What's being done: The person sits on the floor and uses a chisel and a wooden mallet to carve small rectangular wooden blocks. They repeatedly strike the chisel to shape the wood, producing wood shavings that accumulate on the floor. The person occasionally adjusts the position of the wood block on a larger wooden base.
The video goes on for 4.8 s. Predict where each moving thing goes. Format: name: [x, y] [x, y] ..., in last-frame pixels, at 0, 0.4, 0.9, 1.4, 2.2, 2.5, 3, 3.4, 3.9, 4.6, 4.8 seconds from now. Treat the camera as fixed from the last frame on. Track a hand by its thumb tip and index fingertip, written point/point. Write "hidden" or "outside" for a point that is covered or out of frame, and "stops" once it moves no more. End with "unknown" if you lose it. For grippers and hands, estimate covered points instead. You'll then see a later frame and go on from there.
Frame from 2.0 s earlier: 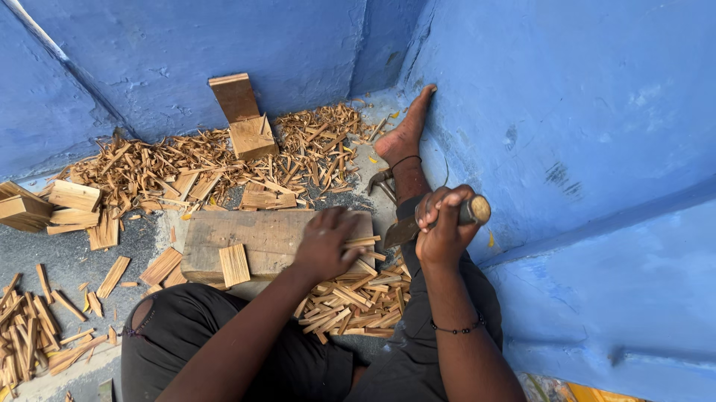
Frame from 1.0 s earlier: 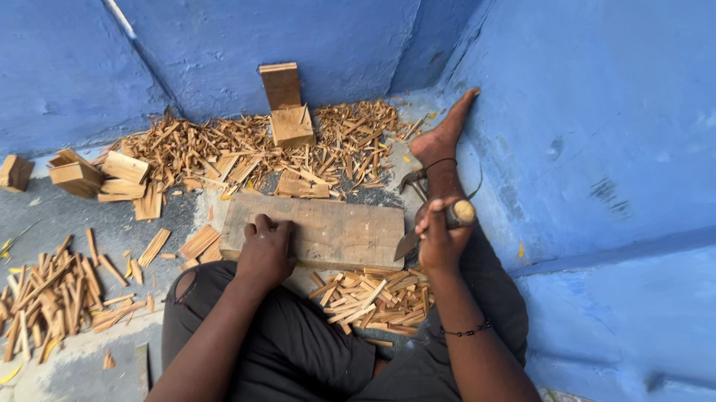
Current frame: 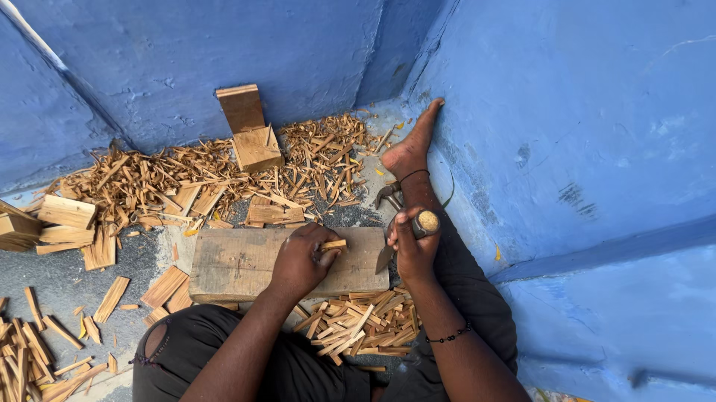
wooden-handled chisel: [409, 234] [409, 235] [408, 233] [407, 234] [413, 231] [408, 232] [396, 228] [399, 229] [394, 232] stops
small flat wooden block: [332, 246] [349, 255] [350, 252] [350, 254] [356, 261] stops
left hand: [338, 253]/[335, 241] [351, 263]/[350, 250] [350, 248]/[344, 233] [355, 253]/[352, 234] [363, 277]/[362, 242] [363, 276]/[359, 243] [364, 276]/[358, 243] [357, 277]/[356, 243] [356, 272]/[356, 242] stops
right hand: [400, 214]/[404, 223] [395, 218]/[399, 227] [394, 217]/[397, 226] [394, 217]/[397, 226] [406, 214]/[407, 222] [397, 216]/[398, 225] [377, 215]/[383, 224] [383, 212]/[386, 220] [378, 219]/[384, 225] [373, 226]/[381, 232] [377, 224]/[384, 232]

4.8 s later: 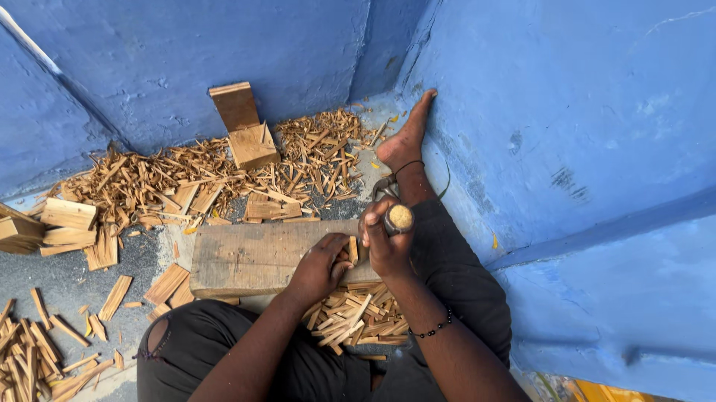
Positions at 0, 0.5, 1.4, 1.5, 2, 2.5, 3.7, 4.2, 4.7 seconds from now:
wooden-handled chisel: [387, 226] [394, 231] [392, 237] [401, 243] [381, 237] [399, 243] [400, 227] stops
small flat wooden block: [351, 250] [349, 256] [350, 249] [351, 251] [353, 250] [334, 241] [342, 243] [334, 238] [349, 250]
left hand: [348, 266]/[349, 238] [348, 268]/[347, 243] [347, 264]/[348, 238] [345, 262]/[347, 237] [349, 263]/[351, 237] [333, 248]/[339, 230] [343, 250]/[340, 233] [319, 235]/[334, 229] [347, 254]/[348, 250]
right hand: [368, 216]/[375, 223] [381, 219]/[383, 223] [376, 228]/[381, 234] [383, 232]/[384, 231] [360, 228]/[367, 235] [384, 231]/[391, 237] [390, 209]/[390, 220] [388, 210]/[389, 219] [385, 211]/[387, 221]

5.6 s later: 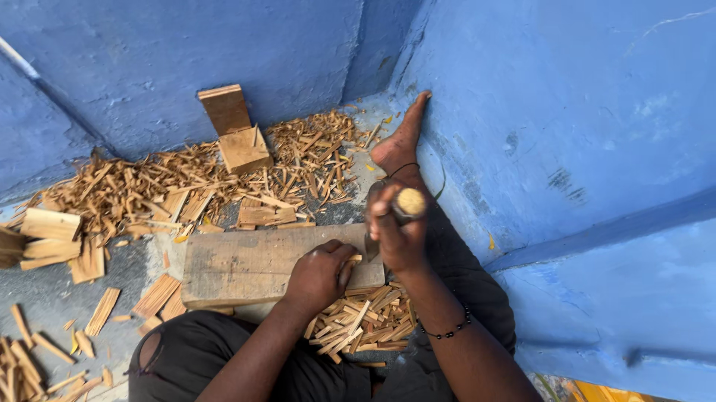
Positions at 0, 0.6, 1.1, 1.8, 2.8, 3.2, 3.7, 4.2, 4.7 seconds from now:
wooden-handled chisel: [395, 217] [380, 206] [386, 208] [385, 219] [381, 223] [384, 232] [395, 220] stops
right hand: [375, 206]/[383, 213] [354, 198]/[362, 212] [360, 199]/[366, 213] [358, 211]/[368, 220] [358, 216]/[368, 219] [362, 224]/[375, 228] [373, 213]/[381, 219] [371, 213]/[378, 220] [377, 215]/[381, 221]

